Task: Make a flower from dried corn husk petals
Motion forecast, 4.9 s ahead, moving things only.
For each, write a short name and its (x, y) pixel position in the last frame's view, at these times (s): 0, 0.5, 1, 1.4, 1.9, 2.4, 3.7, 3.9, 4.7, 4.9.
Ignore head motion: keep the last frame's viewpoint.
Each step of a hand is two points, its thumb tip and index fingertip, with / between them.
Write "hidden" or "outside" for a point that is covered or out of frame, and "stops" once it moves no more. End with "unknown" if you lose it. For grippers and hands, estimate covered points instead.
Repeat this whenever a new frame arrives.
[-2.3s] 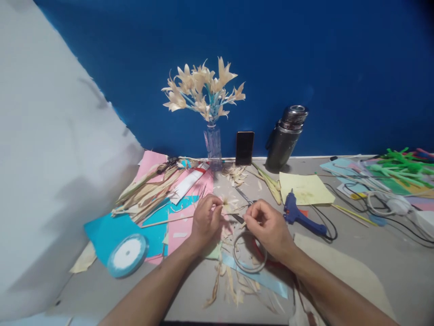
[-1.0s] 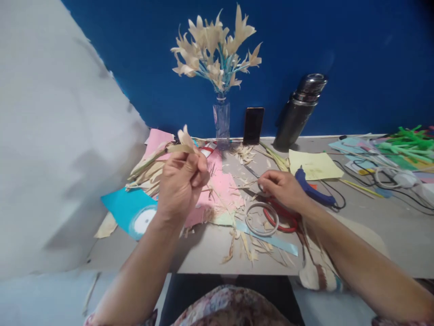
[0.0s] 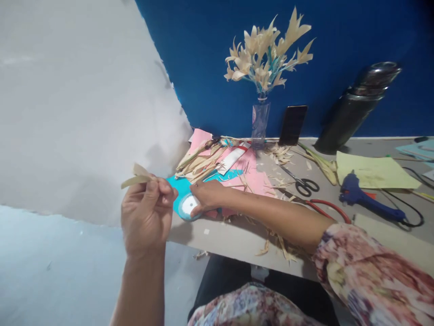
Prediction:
corn husk flower: (140, 177) (191, 136) (257, 154) (265, 156) (260, 160) (253, 160) (258, 164) (260, 164) (272, 169) (270, 169)
white tape roll: (302, 218) (302, 218) (302, 215) (300, 181) (280, 171) (275, 175) (272, 184) (274, 187) (278, 196) (277, 195)
left hand: (160, 179)/(157, 185) (209, 139)/(207, 149) (265, 159)/(258, 165) (276, 160)/(271, 166) (270, 155)/(259, 166) (261, 163)/(258, 164) (263, 170)/(256, 175) (267, 171)/(258, 176) (278, 175)/(267, 179) (273, 174)/(262, 180)
right hand: (189, 217)/(193, 194) (281, 136)/(282, 143) (304, 201)/(311, 200) (311, 169)/(311, 170) (295, 168)/(284, 173) (289, 186)/(282, 188) (303, 181)/(308, 189) (299, 181)/(298, 181) (303, 171)/(304, 176) (303, 183)/(308, 183)

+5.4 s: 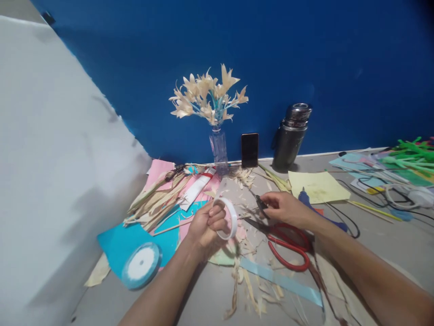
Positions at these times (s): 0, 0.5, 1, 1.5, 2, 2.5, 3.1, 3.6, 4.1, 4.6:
corn husk flower: (214, 198) (220, 199) (218, 197) (222, 201) (228, 203) (236, 211) (226, 199) (205, 193) (223, 202) (229, 204)
white tape roll: (224, 218) (233, 227) (230, 225) (235, 230) (240, 231) (248, 219) (247, 223) stops
small black-handled scissors: (258, 201) (253, 209) (254, 210) (253, 212) (258, 203) (261, 198) (253, 216) (264, 201) (267, 208) (266, 208)
short white tape strip: hidden hidden hidden hidden hidden hidden hidden (217, 202) (242, 214) (245, 212)
left hand: (218, 202)/(207, 215) (226, 205)/(214, 217) (221, 202)/(212, 217) (228, 206)/(217, 218) (236, 207)/(231, 213) (235, 216)/(236, 220) (235, 203)/(231, 204) (214, 195)/(207, 200) (233, 211)/(228, 215) (238, 215)/(233, 214)
right hand: (261, 211)/(259, 209) (256, 222)/(260, 214) (259, 221)/(261, 215) (267, 218)/(267, 219) (268, 209)/(268, 210) (268, 205)/(273, 208) (263, 222)/(266, 219) (271, 210)/(274, 206) (272, 217)/(278, 212) (258, 210)/(256, 215)

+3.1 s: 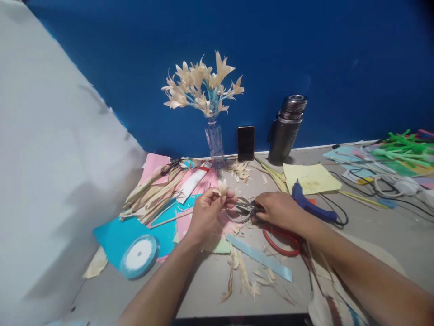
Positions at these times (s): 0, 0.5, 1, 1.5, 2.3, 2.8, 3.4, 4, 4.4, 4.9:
corn husk flower: (222, 190) (200, 185) (218, 192) (224, 195) (224, 194) (231, 195) (234, 198) (237, 203) stops
small black-handled scissors: (248, 207) (259, 193) (262, 199) stops
short white tape strip: hidden (213, 194) (237, 204) (240, 203) (243, 201) (239, 207) (239, 212) (241, 214) stops
left hand: (230, 194)/(227, 196) (210, 186)/(203, 192) (228, 201)/(223, 205) (233, 205)/(228, 205) (233, 198)/(233, 200) (238, 202)/(235, 209) (239, 203)/(238, 205) (240, 208)/(239, 209) (240, 211)/(240, 211) (241, 212)/(239, 212)
right hand: (258, 212)/(261, 210) (265, 201)/(269, 197) (267, 208)/(273, 203) (253, 201)/(251, 205) (248, 199)/(248, 198) (239, 213)/(238, 207) (247, 217)/(246, 225) (245, 223)/(249, 227) (244, 226)/(249, 227) (244, 226)/(249, 228)

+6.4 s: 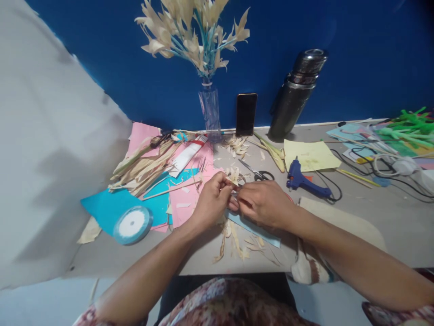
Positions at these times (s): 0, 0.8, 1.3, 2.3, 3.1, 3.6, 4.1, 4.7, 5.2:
corn husk flower: (232, 178) (227, 175) (231, 177) (232, 178) (225, 170) (222, 170) (214, 168) (224, 173) (216, 169)
left hand: (234, 186)/(232, 187) (232, 182)/(229, 185) (231, 184)/(232, 186) (234, 185)/(232, 187) (233, 178)/(230, 180) (233, 177)/(228, 181) (227, 170)/(219, 179) (236, 179)/(229, 186) (228, 173)/(228, 180)
right hand: (237, 200)/(242, 205) (238, 198)/(239, 204) (239, 198)/(242, 204) (241, 199)/(242, 208) (242, 192)/(243, 198) (234, 191)/(240, 194) (236, 189)/(242, 191) (230, 197)/(236, 195) (238, 192)/(233, 196)

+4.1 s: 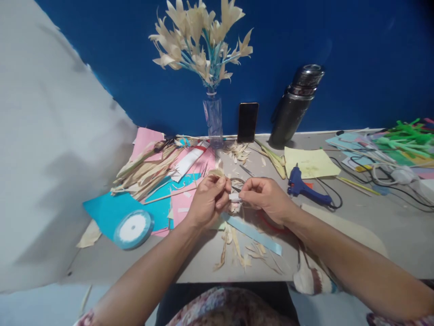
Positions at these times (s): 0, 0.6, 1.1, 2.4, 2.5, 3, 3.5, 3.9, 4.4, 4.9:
corn husk flower: (218, 173) (227, 179) (220, 175) (232, 182) (232, 182) (232, 181) (232, 182) (234, 183) (227, 179) (227, 179)
short white tape strip: (235, 196) (234, 199) (235, 196) (239, 200) (239, 200) (240, 200) (242, 202) (241, 202) stops
left hand: (230, 175)/(222, 184) (239, 185)/(231, 192) (231, 179)/(231, 185) (242, 191)/(239, 192) (242, 190)/(238, 192) (243, 190)/(239, 193) (242, 191)/(239, 193) (241, 192)/(237, 194) (239, 185)/(236, 195) (237, 184)/(234, 195)
right hand: (238, 195)/(244, 197) (232, 202)/(238, 201) (240, 198)/(235, 201) (246, 204)/(247, 212) (245, 204)/(247, 212) (244, 203)/(245, 211) (243, 204)/(245, 211) (245, 205)/(245, 212) (242, 205)/(244, 212) (239, 202)/(244, 208)

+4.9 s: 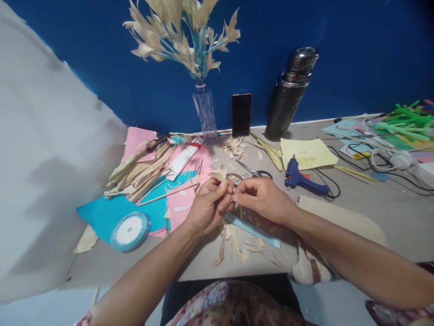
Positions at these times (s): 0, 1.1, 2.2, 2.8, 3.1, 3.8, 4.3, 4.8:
left hand: (231, 180)/(228, 192) (230, 179)/(224, 190) (232, 182)/(229, 192) (232, 181)/(229, 193) (233, 182)/(229, 193) (236, 185)/(228, 189) (227, 179)/(220, 188) (232, 180)/(223, 188)

